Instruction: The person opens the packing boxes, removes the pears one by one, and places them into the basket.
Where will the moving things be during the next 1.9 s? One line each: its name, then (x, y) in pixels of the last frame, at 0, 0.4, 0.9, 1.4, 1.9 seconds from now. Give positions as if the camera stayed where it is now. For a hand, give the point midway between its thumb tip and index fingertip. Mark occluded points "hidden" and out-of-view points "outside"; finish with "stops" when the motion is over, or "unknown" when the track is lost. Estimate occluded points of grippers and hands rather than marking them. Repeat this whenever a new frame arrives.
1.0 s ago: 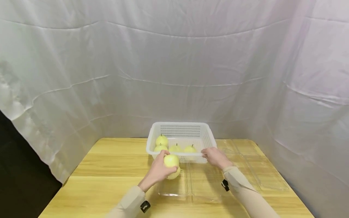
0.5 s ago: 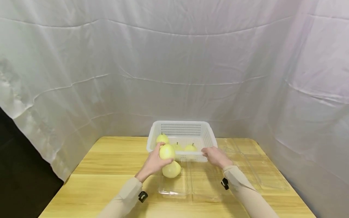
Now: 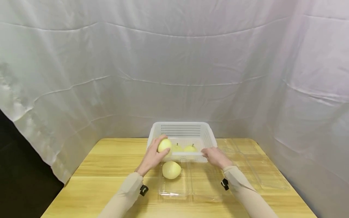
yellow pear: (165, 146) (165, 140) (168, 134) (170, 134) (172, 134)
left hand: (169, 142) (168, 137) (172, 132) (175, 134) (178, 133)

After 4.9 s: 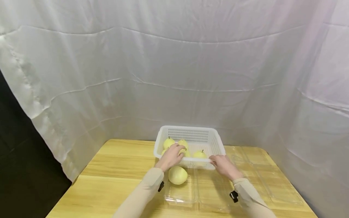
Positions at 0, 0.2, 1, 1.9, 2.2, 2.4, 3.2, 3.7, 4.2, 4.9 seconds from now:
left hand: (185, 151) (183, 152) (173, 153) (161, 147) (159, 146) stops
right hand: (211, 163) (211, 163) (207, 159) (200, 164) (195, 169) (192, 172) (180, 172) (176, 175) (174, 178) (179, 176)

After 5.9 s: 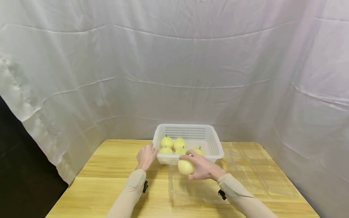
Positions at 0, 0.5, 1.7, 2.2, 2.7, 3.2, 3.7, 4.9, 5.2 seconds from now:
yellow pear: (186, 167) (195, 151) (208, 144) (205, 147) stops
right hand: (185, 168) (194, 152) (208, 144) (207, 145) (205, 146) (202, 148) (205, 149) (204, 149) (205, 146)

